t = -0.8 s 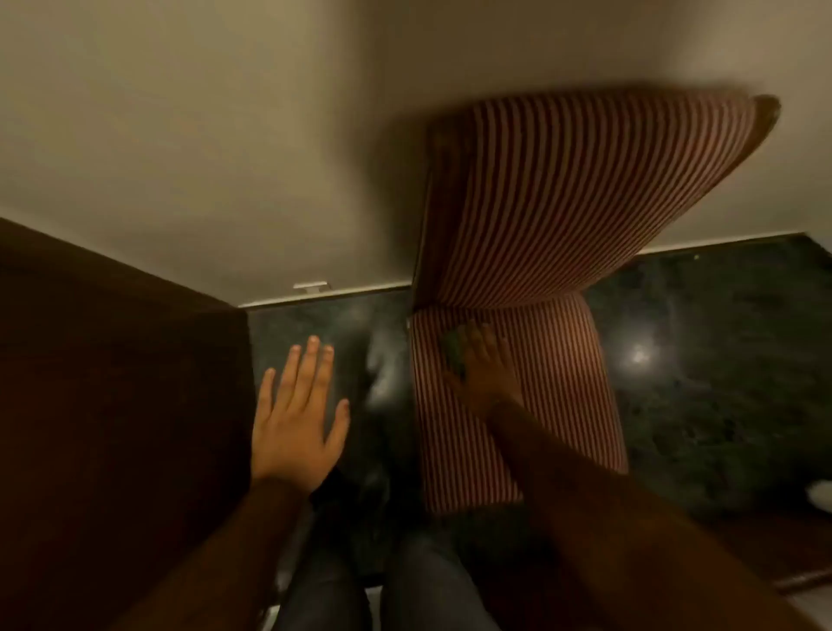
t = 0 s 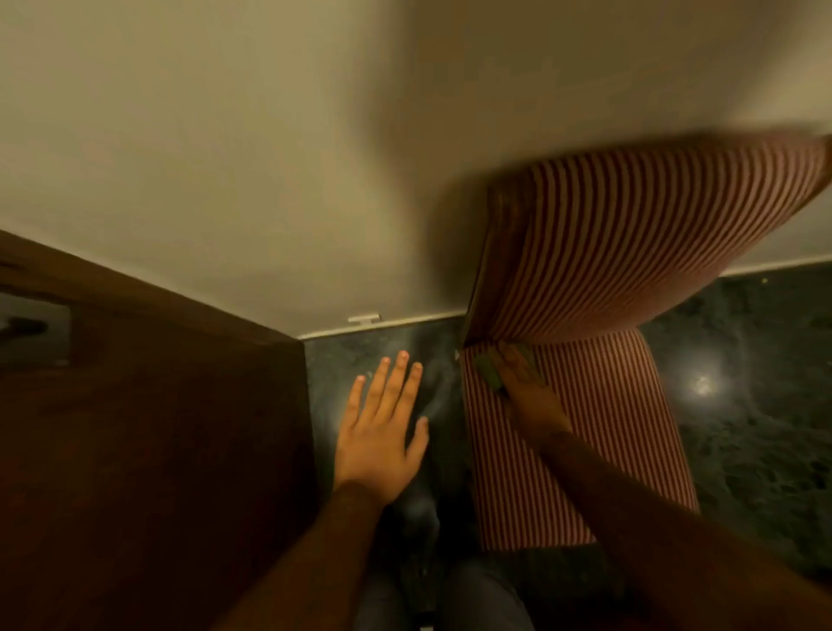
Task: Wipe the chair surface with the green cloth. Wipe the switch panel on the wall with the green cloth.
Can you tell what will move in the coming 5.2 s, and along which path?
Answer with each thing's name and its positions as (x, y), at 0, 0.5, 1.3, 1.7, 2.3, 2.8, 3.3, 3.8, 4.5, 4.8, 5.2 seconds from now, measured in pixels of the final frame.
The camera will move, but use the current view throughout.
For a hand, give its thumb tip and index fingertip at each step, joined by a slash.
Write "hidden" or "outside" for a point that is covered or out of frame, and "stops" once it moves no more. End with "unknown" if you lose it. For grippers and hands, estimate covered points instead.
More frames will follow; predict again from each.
green cloth: (499, 364) outside outside outside outside outside outside outside outside outside outside
left hand: (419, 416)/(408, 360) (65, 45)/outside unknown
right hand: (513, 390)/(498, 347) (469, 129)/outside unknown

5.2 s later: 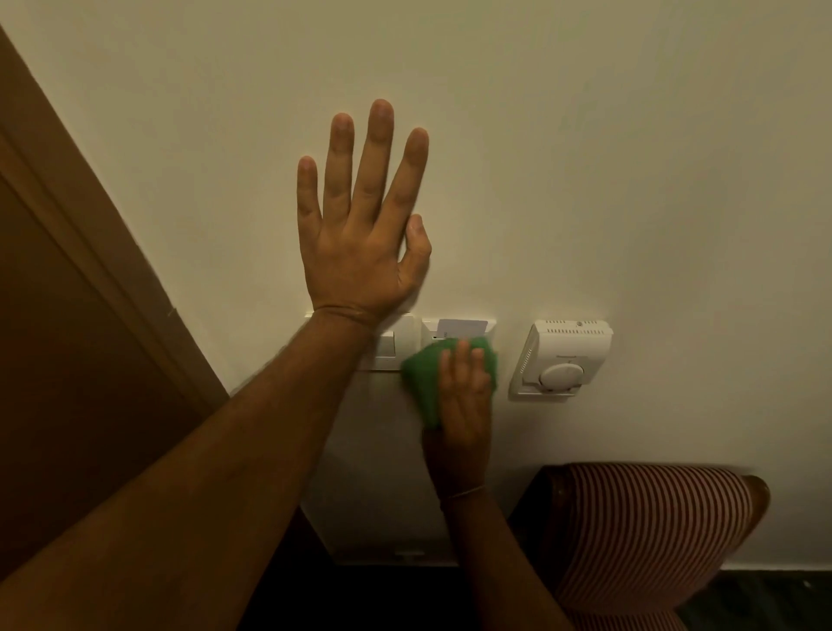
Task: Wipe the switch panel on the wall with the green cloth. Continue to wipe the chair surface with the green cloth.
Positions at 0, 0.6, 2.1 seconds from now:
green cloth: (445, 373) (405, 381) outside
left hand: (401, 207)/(388, 129) (403, 205)/(393, 127) outside/(521, 619)
right hand: (443, 386)/(457, 349) (401, 409)/(408, 353) outside

